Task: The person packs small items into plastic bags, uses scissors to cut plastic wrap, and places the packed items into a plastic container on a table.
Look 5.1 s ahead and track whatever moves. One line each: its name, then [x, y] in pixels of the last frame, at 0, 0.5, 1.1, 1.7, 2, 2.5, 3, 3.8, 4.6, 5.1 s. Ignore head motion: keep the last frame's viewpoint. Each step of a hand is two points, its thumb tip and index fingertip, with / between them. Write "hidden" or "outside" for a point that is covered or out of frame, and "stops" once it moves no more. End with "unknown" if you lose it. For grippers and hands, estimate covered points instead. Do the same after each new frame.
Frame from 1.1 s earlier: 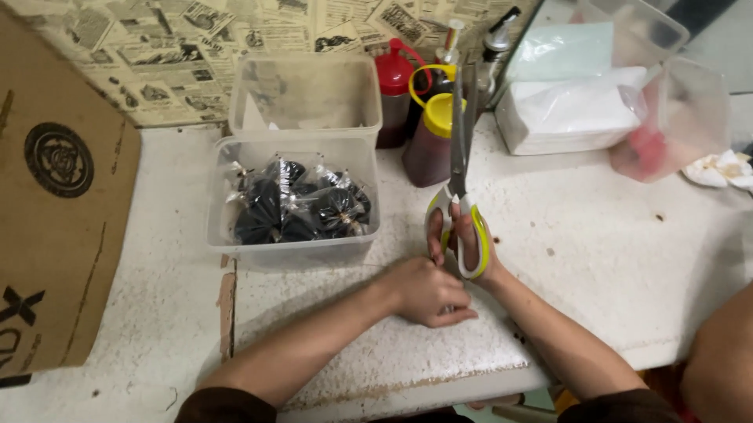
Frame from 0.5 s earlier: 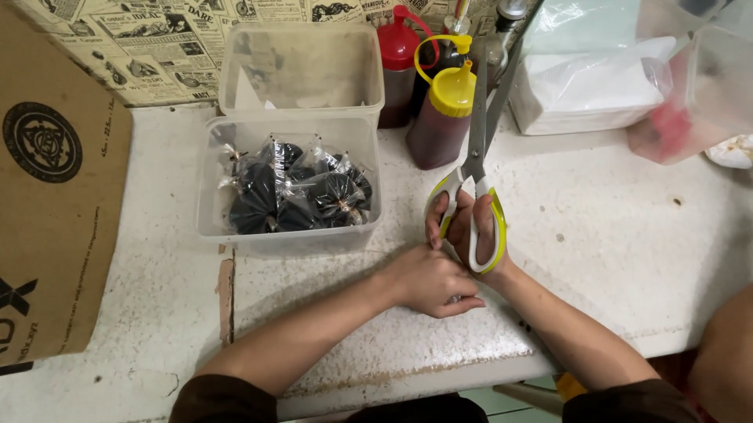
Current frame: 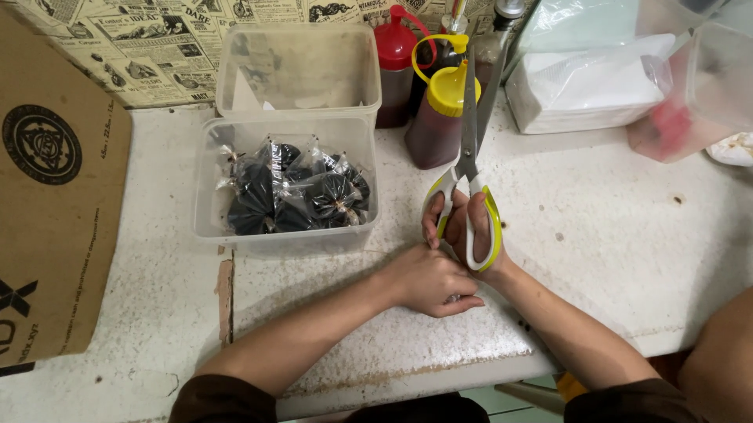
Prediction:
scissors with yellow and white handles: [467, 160] [460, 161] [469, 144] [492, 137] [501, 139] [505, 143] [507, 147] [487, 154] [458, 177] [461, 163]
squeeze bottle with yellow cap: [440, 121] [440, 121] [440, 121] [449, 122] [457, 125] [463, 127] [458, 124] [442, 129] [426, 119] [426, 119]
right hand: [490, 189]/[433, 210] [482, 193]/[429, 214] [485, 172]/[445, 196] [510, 174]/[470, 198] [514, 178]/[473, 197] [517, 187]/[477, 202] [511, 201]/[478, 207] [489, 205]/[468, 216] [452, 233]/[445, 234] [472, 198]/[447, 225]

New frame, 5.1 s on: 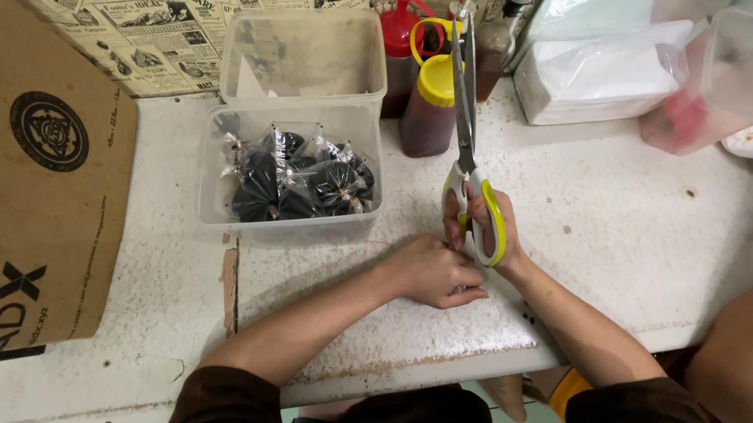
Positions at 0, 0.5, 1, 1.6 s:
right hand: [476, 190]/[451, 217] [494, 184]/[453, 210] stops

